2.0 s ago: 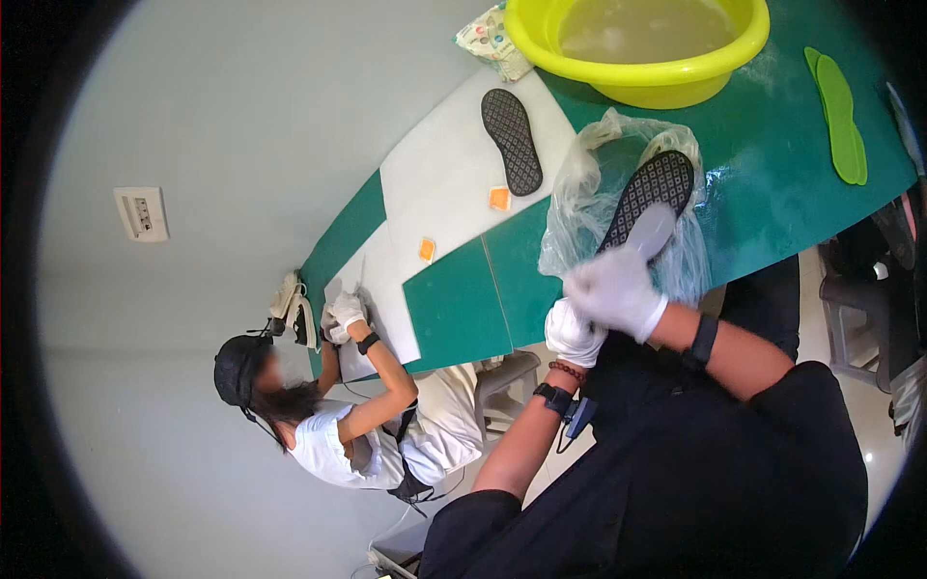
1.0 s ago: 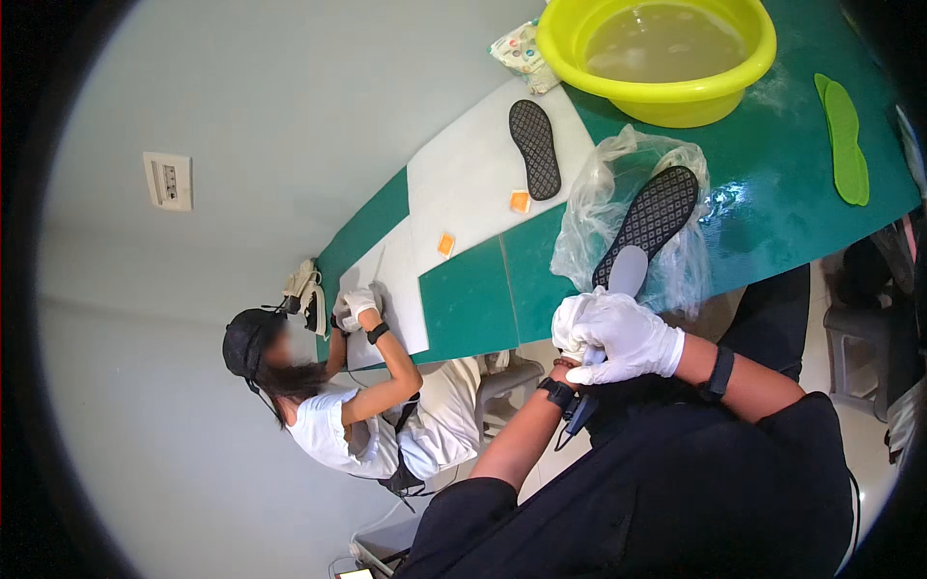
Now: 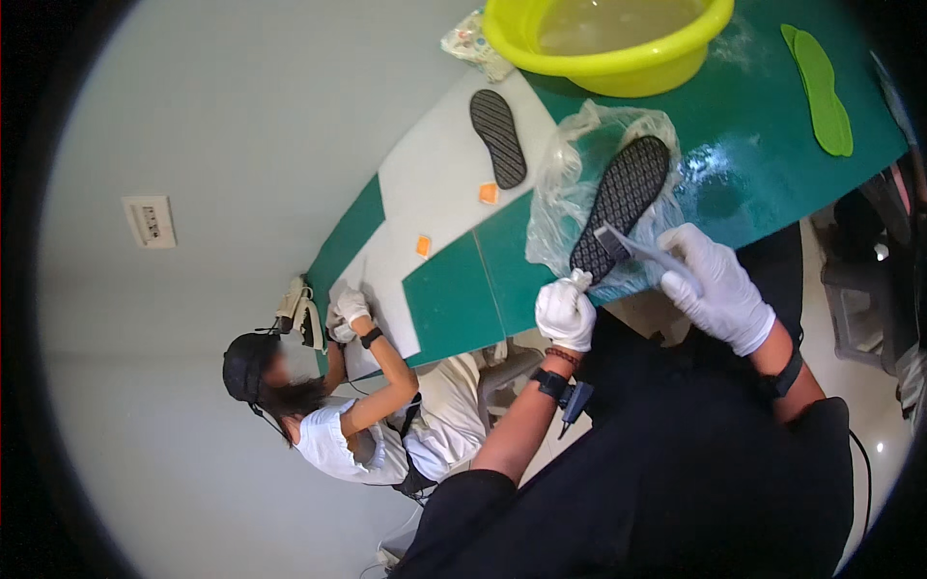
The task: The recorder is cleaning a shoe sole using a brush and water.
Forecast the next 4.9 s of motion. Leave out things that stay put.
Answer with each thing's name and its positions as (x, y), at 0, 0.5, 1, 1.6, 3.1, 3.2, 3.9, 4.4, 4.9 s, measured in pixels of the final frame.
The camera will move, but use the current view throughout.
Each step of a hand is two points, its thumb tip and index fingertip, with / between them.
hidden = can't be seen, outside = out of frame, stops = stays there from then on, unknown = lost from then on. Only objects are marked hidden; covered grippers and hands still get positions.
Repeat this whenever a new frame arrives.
grey scrubbing brush: (637, 252) (639, 277) (630, 239) (628, 243) (610, 274) (609, 273) (612, 270) (639, 201) (664, 162)
right hand: (661, 288)/(664, 254) (686, 310)/(676, 289) (656, 267)/(641, 240) (658, 265)/(644, 235) (619, 285)/(636, 289) (616, 283)/(638, 291) (618, 272)/(643, 279) (643, 209)/(665, 224) (668, 172)/(688, 183)

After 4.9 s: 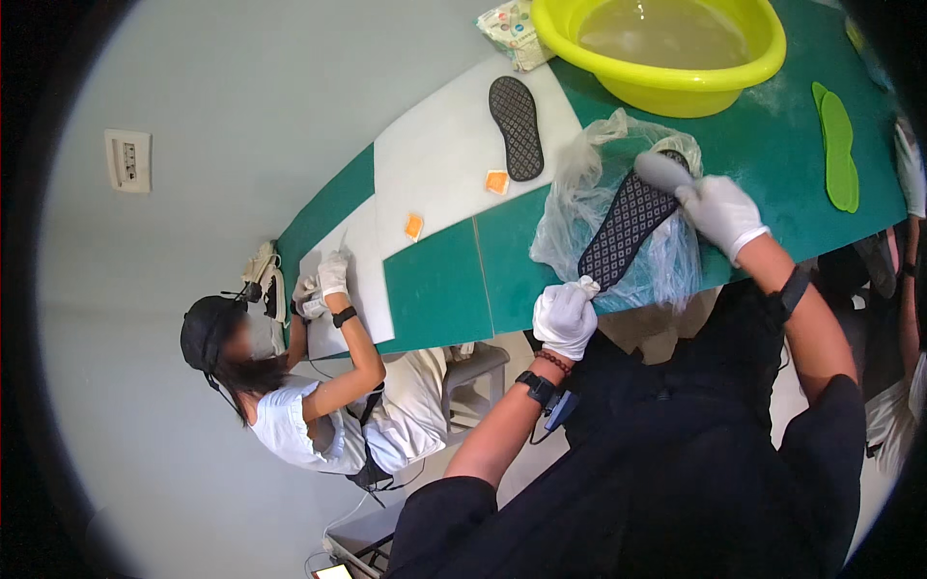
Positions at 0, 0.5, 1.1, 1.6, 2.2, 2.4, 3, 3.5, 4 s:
grey scrubbing brush: (675, 181) (681, 160) (655, 186) (614, 265) (629, 243) (664, 198) (685, 160) (644, 249) (674, 300)
left hand: (580, 294)/(590, 292) (582, 291)/(590, 288) (581, 292)/(594, 289) (580, 302)/(596, 281) (577, 301)/(597, 280) (577, 302)/(596, 281) (579, 302)/(597, 279) (582, 295)/(591, 272) (682, 343)/(660, 268)
right hand: (679, 192)/(694, 206) (685, 169)/(702, 186) (664, 193)/(685, 205) (624, 274)/(639, 284) (641, 246)/(656, 256) (667, 219)/(682, 228) (682, 177)/(697, 194) (680, 259)/(659, 213) (707, 299)/(685, 249)

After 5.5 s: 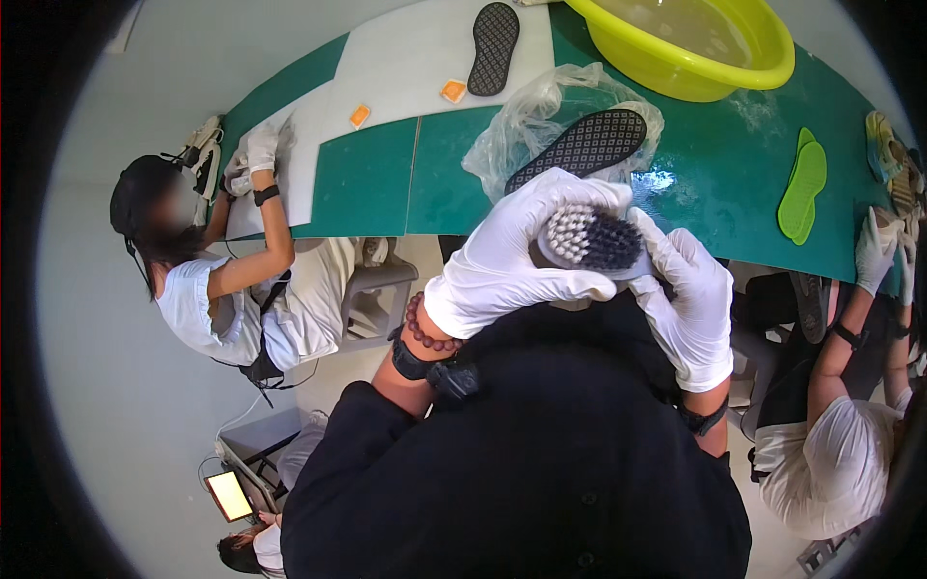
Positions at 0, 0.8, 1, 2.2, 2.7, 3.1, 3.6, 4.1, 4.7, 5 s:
left hand: (612, 292)/(615, 213) (601, 262)/(604, 212) (599, 273)/(604, 215) (594, 262)/(592, 245) (592, 283)/(597, 228) (594, 273)/(586, 246) (594, 269)/(585, 250) (586, 265)/(593, 218) (581, 257)/(579, 245) (575, 254)/(570, 247)
right hand: (635, 274)/(634, 214) (606, 271)/(621, 218) (607, 274)/(621, 229) (596, 270)/(610, 247) (592, 274)/(604, 247) (593, 275)/(602, 254) (591, 271)/(610, 259) (608, 268)/(616, 225) (589, 270)/(604, 250) (586, 269)/(601, 255)

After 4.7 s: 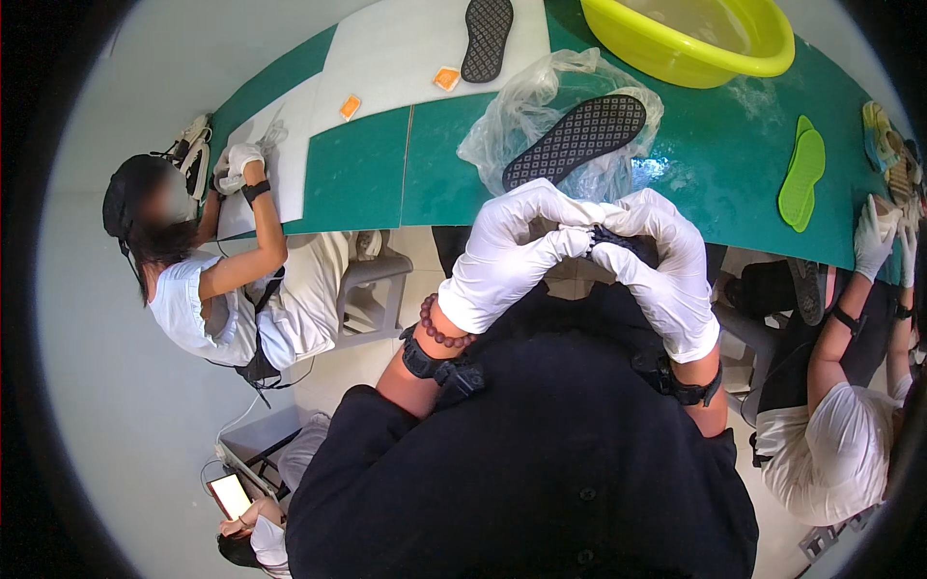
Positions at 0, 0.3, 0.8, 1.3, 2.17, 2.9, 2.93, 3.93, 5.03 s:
grey scrubbing brush: (608, 239) (606, 238) (584, 204) (633, 138) (596, 156) (579, 165) (570, 174) (686, 140) (683, 142)
left hand: (586, 242)/(584, 230) (579, 239)/(574, 232) (549, 177)/(551, 159) (552, 191)/(520, 140) (555, 196)/(522, 144) (558, 193)/(514, 137) (557, 194)/(513, 137) (540, 189)/(528, 144) (527, 185)/(548, 179)
right hand: (594, 256)/(610, 235) (591, 255)/(606, 240) (596, 230)/(604, 177) (642, 169)/(650, 119) (611, 170)/(611, 152) (588, 179)/(592, 169) (593, 173)/(596, 163) (691, 171)/(695, 143) (688, 176)/(691, 147)

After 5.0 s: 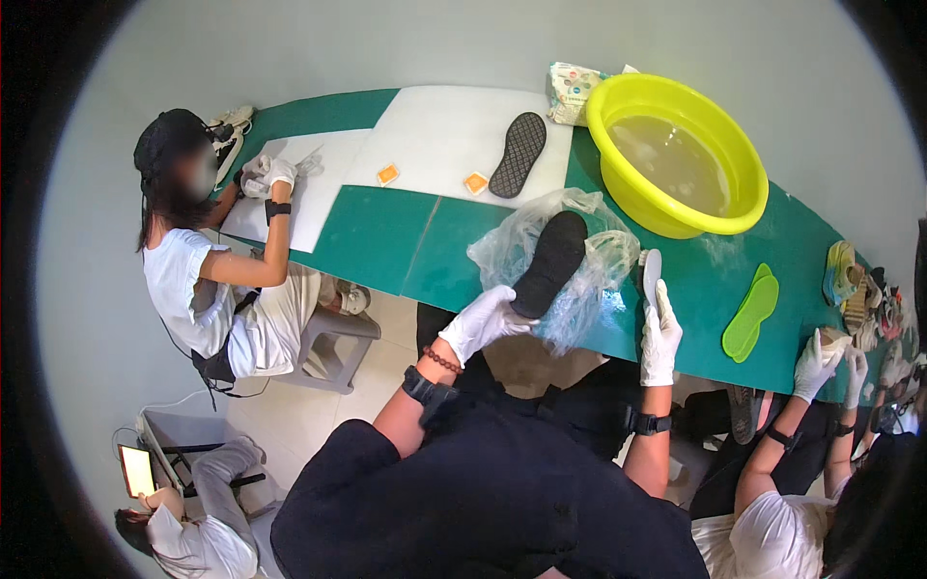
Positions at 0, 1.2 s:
black patterned insole: (550, 265) (562, 318)

